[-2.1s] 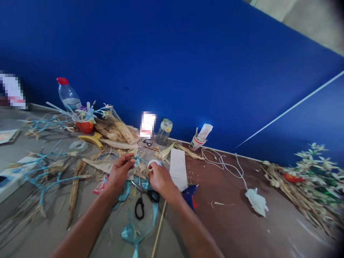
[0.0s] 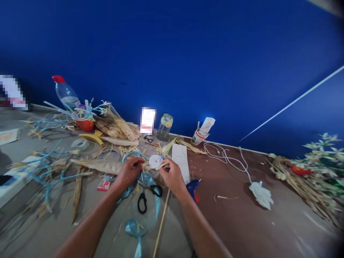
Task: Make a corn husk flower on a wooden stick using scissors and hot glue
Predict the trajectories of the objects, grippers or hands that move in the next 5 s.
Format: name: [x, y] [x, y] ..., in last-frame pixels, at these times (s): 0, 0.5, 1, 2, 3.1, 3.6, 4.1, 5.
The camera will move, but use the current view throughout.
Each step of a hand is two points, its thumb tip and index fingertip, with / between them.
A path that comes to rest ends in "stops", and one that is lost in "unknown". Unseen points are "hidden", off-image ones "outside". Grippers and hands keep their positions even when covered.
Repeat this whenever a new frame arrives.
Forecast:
small pale corn husk strip: [160, 166] [163, 165] [159, 165] [160, 163] [153, 169] [156, 167] [157, 168] [154, 169]
left hand: [143, 165]/[145, 163] [143, 167]/[146, 168] [141, 167]/[145, 169] [138, 171]/[141, 174] [155, 171]/[151, 176] [154, 171]/[150, 179] [156, 171]/[153, 175] [156, 172]/[152, 177]
right hand: [161, 167]/[159, 167] [162, 171]/[163, 171] [161, 170]/[162, 170] [162, 169]/[162, 169] [157, 173]/[157, 172] [160, 170]/[157, 167] [159, 171]/[156, 167] [157, 171]/[156, 174]

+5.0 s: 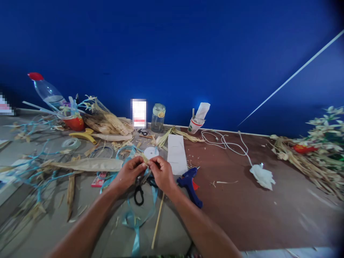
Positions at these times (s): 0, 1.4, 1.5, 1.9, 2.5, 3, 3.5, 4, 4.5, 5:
small pale corn husk strip: [146, 161] [141, 163] [143, 163] [144, 162] [149, 168] [152, 165] [146, 162] stops
left hand: [149, 163]/[146, 168] [143, 169]/[140, 172] [146, 167]/[141, 170] [148, 166]/[142, 170] [150, 175]/[145, 177] [148, 171]/[151, 174] [143, 164]/[140, 167] [148, 165]/[144, 168] [147, 164]/[147, 165] [148, 165]/[147, 168]
right hand: [150, 162]/[149, 165] [162, 151]/[163, 158] [159, 153]/[160, 161] [155, 161]/[153, 162] [148, 163]/[151, 168] [154, 158]/[162, 167] [156, 153]/[153, 163] [153, 158]/[152, 164] [153, 155]/[153, 167] [149, 157]/[150, 169]

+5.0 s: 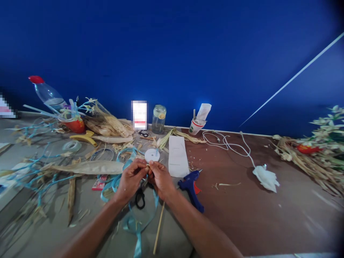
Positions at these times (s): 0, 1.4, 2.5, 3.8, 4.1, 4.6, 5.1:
left hand: [149, 168]/[148, 171] [149, 168]/[151, 174] [146, 168]/[145, 175] stops
right hand: [150, 161]/[151, 172] [150, 165]/[149, 168] [149, 165]/[149, 170] [146, 166]/[147, 169] [149, 165]/[152, 173] [147, 167]/[145, 166] [148, 165]/[148, 169]

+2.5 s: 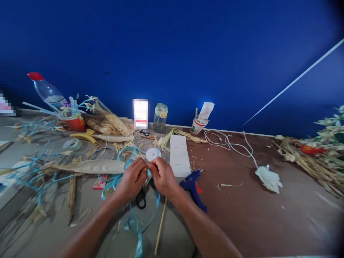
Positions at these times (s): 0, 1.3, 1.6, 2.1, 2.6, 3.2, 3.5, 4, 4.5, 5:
left hand: [147, 168]/[146, 175] [145, 166]/[145, 173] [147, 169]/[147, 176] [146, 167]/[143, 174] [146, 168]/[146, 175] [131, 157]/[134, 159] [136, 163]/[134, 169] [130, 160]/[135, 159] [130, 161]/[136, 154] [132, 158]/[136, 158]
right hand: [150, 165]/[150, 170] [148, 166]/[149, 169] [150, 165]/[153, 173] [149, 167]/[146, 165] [149, 165]/[149, 169] [156, 160]/[155, 164] [156, 160]/[155, 164] [153, 163]/[152, 167] stops

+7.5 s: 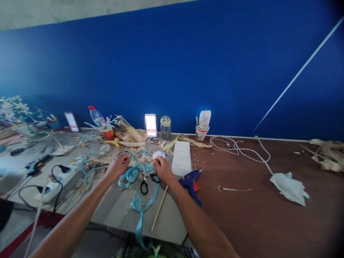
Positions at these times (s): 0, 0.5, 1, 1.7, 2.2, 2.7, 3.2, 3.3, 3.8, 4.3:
left hand: [129, 160]/[129, 162] [130, 160]/[132, 162] [128, 159]/[128, 163] [131, 162]/[132, 166] [132, 161]/[131, 164] [143, 163]/[144, 162] [151, 165]/[153, 166] [148, 165]/[151, 165] [130, 160]/[131, 158] [133, 152]/[132, 153]
right hand: [155, 161]/[153, 164] [157, 158]/[155, 161] [160, 155]/[158, 158] [158, 158]/[157, 162] [158, 158]/[158, 162] [158, 159]/[157, 162] [155, 162]/[155, 165] [155, 162]/[155, 165] [155, 163]/[154, 166] [155, 160]/[156, 163]

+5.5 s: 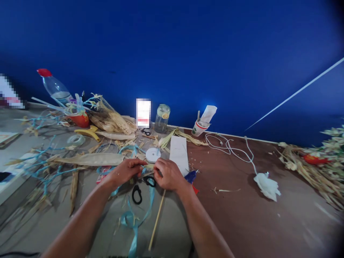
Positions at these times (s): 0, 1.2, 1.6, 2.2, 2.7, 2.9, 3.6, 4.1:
thin corn husk strip: [149, 166] [152, 162] [151, 160] [151, 162] [151, 163] [150, 162] [138, 151] [136, 152]
left hand: [146, 169]/[147, 167] [151, 165]/[152, 165] [150, 164]/[150, 164] [150, 166]/[152, 166] [149, 167]/[151, 169] [149, 166]/[150, 168] [139, 157]/[138, 157] [137, 157]/[135, 157]
right hand: [156, 171]/[155, 173] [156, 160]/[154, 164] [155, 161]/[152, 164] [155, 163]/[153, 167] [154, 164]/[152, 167] [153, 162]/[152, 167] [160, 161]/[160, 159] [190, 197]/[196, 187]

